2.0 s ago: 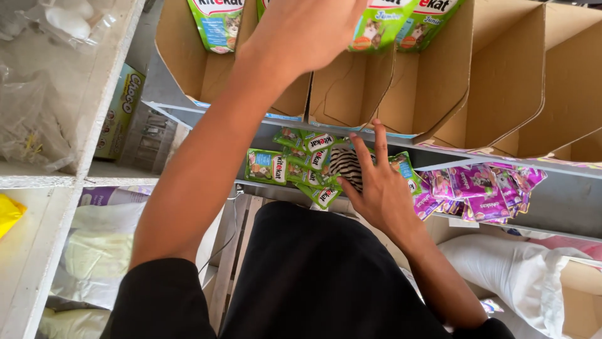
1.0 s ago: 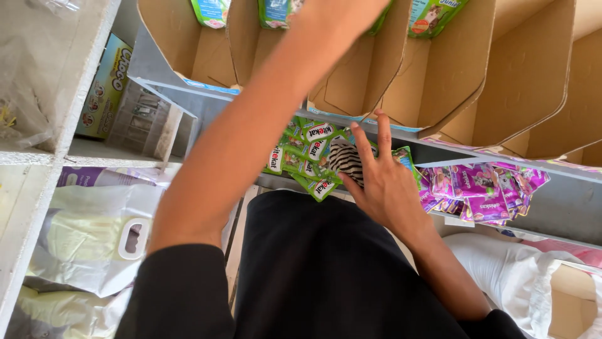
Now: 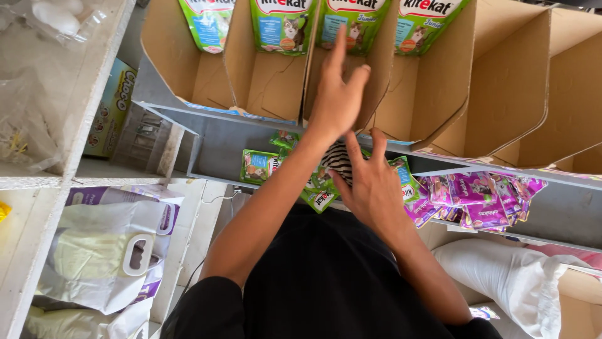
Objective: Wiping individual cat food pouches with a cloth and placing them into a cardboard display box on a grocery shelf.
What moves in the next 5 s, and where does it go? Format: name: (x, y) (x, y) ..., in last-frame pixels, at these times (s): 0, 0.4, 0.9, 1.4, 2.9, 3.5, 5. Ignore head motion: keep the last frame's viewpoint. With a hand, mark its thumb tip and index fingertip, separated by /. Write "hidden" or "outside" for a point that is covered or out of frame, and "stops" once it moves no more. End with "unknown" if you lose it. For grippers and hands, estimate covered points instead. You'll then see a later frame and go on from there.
green Kitekat pouch with blue label: (261, 167) (261, 167) (277, 164) (287, 159) (260, 267) (256, 262) (242, 234)
black-and-white striped cloth: (339, 162) (353, 164) (347, 251) (322, 302) (277, 270) (273, 264) (246, 247)
left hand: (367, 75)/(347, 30) (336, 156)/(341, 153) (262, 160)/(264, 155) (274, 154)/(280, 144) (245, 230)/(287, 257) (242, 222)/(284, 252) (232, 201)/(271, 226)
right hand: (334, 172)/(348, 129) (341, 178)/(356, 130) (346, 246)/(359, 228) (349, 297)/(338, 284) (238, 297)/(276, 264) (238, 289)/(271, 260) (221, 268)/(240, 229)

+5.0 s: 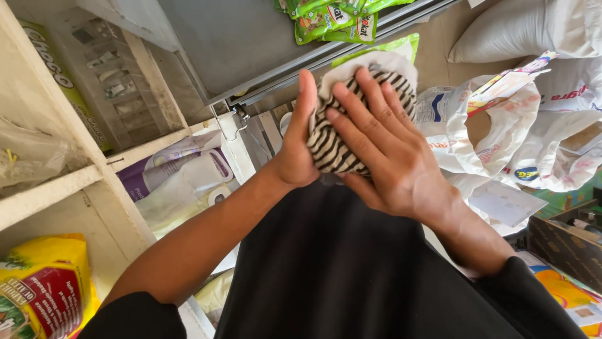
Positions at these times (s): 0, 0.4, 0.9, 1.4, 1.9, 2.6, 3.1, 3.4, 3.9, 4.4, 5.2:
green Kitekat pouch with blue label: (374, 83) (376, 85) (378, 87) (372, 95) (374, 96) (375, 92) (369, 108) (370, 107) (377, 94) (371, 85) (372, 95)
black-and-white striped cloth: (359, 118) (379, 100) (371, 130) (387, 104) (386, 107) (381, 110) (390, 93) (389, 95) (374, 114) (368, 123) (382, 105)
left hand: (302, 78)/(373, 70) (309, 84)/(380, 71) (303, 80)/(386, 76) (301, 78)/(383, 73) (311, 84)/(387, 78) (312, 80)/(385, 72) (310, 79)/(388, 75) (316, 82)/(390, 81) (306, 75)/(383, 77) (298, 77)/(377, 80) (310, 77)/(386, 74)
right hand: (342, 162)/(339, 101) (355, 149)/(363, 88) (360, 166)/(368, 107) (365, 154)/(376, 93) (366, 154)/(373, 96) (367, 150)/(376, 93) (364, 146)/(371, 84) (363, 149)/(367, 87) (359, 163)/(354, 109) (358, 166)/(360, 111) (361, 155)/(372, 95)

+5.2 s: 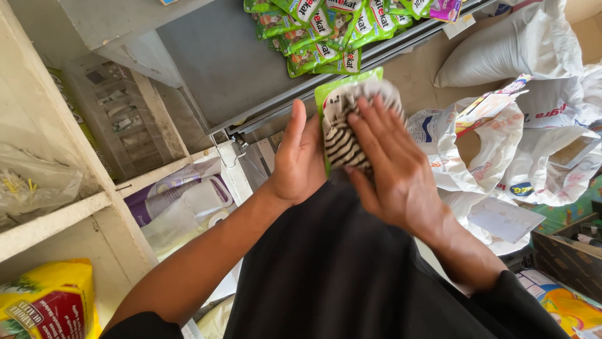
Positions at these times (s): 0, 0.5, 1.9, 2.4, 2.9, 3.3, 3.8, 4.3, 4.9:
green Kitekat pouch with blue label: (352, 119) (351, 123) (348, 115) (345, 117) (350, 116) (349, 114) (335, 105) (338, 106) (339, 109)
black-and-white striped cloth: (361, 127) (363, 125) (350, 158) (360, 131) (343, 149) (354, 120) (335, 149) (356, 137) (363, 132)
left hand: (296, 106)/(363, 100) (298, 109)/(363, 103) (289, 106)/(361, 105) (288, 101)/(361, 100) (292, 103)/(358, 107) (289, 99)/(361, 97) (276, 97)/(347, 92) (280, 98)/(351, 86) (275, 97)/(353, 90)
right hand: (347, 172)/(351, 118) (352, 170)/(352, 119) (348, 192)/(344, 138) (349, 173)/(349, 124) (342, 190)/(331, 141) (338, 166)/(341, 116) (331, 189)/(324, 141) (344, 179)/(345, 130) (347, 178)/(347, 126)

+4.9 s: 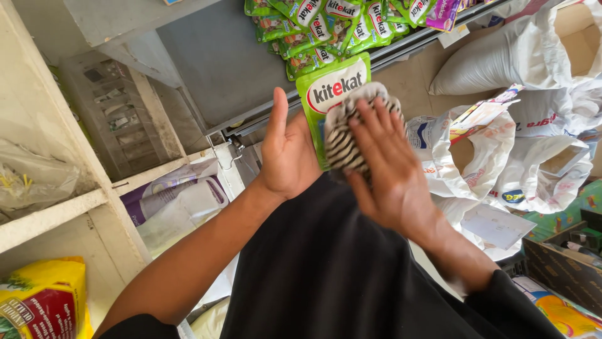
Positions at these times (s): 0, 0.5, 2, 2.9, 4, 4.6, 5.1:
green Kitekat pouch with blue label: (339, 107) (335, 99) (322, 91) (318, 88) (310, 84) (308, 83) (317, 87)
black-and-white striped cloth: (362, 130) (340, 150) (333, 156) (335, 143) (342, 132) (335, 135) (352, 127)
left hand: (276, 93)/(352, 89) (275, 93)/(343, 85) (301, 95)/(346, 74) (298, 97)/(341, 82) (286, 88)/(332, 67) (285, 88)/(332, 61) (294, 97)/(342, 81)
right hand: (346, 175)/(346, 124) (342, 193)/(328, 146) (328, 196)/(317, 149) (332, 185)/(323, 134) (339, 179)/(328, 132) (334, 177)/(324, 130) (340, 173)/(332, 125)

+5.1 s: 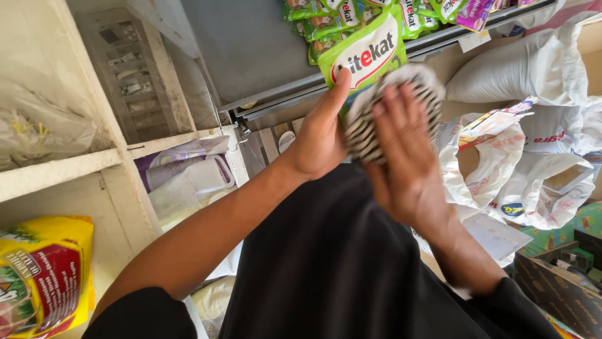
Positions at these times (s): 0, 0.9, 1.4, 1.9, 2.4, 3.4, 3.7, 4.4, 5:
green Kitekat pouch with blue label: (365, 66) (357, 65) (356, 66) (358, 62) (357, 69) (353, 75) (363, 82) (388, 96) (386, 99)
black-and-white striped cloth: (392, 113) (375, 139) (399, 120) (370, 145) (397, 122) (412, 109) (416, 115) (383, 111) (385, 118)
left hand: (340, 73)/(390, 63) (323, 61)/(380, 42) (323, 59)/(381, 40) (325, 60)/(382, 42) (329, 63)/(381, 42) (324, 62)/(379, 45) (317, 59)/(381, 51) (327, 71)/(402, 81) (327, 75)/(402, 81)
right hand: (369, 160)/(373, 109) (366, 177)/(363, 130) (383, 165)/(384, 117) (365, 178)/(362, 131) (382, 165)/(383, 116) (407, 151)/(406, 101) (409, 157)/(403, 114) (367, 153)/(369, 103) (371, 154)/(385, 101)

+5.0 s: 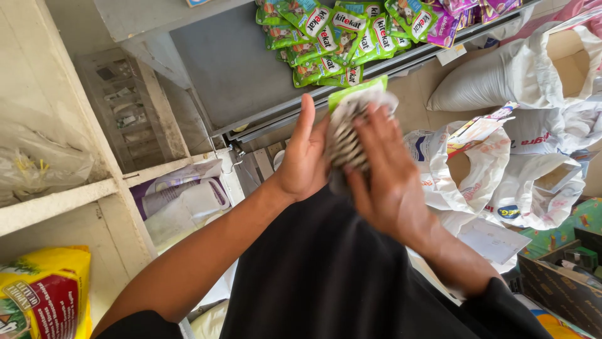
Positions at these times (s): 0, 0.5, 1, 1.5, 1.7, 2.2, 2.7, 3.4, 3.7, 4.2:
green Kitekat pouch with blue label: (359, 118) (368, 121) (338, 100) (357, 127) (347, 116) (353, 133) (359, 114) (371, 141) (359, 125) (365, 121)
black-and-white striped cloth: (360, 135) (361, 133) (354, 161) (387, 132) (375, 156) (372, 128) (375, 133) (403, 168) (474, 115) (360, 137)
left hand: (304, 100)/(373, 100) (308, 104)/(373, 107) (291, 82)/(345, 67) (313, 99)/(371, 85) (299, 93)/(356, 82) (303, 104)/(375, 107) (313, 111)/(376, 91) (346, 120)/(377, 114) (306, 103)/(375, 100) (303, 109)/(371, 112)
right hand: (351, 169)/(357, 119) (345, 174)/(346, 125) (352, 194)/(344, 153) (373, 160)/(387, 113) (365, 176)/(372, 138) (356, 167)/(364, 117) (346, 169)/(375, 108) (406, 159)/(396, 145) (479, 144)/(491, 118) (343, 176)/(353, 122)

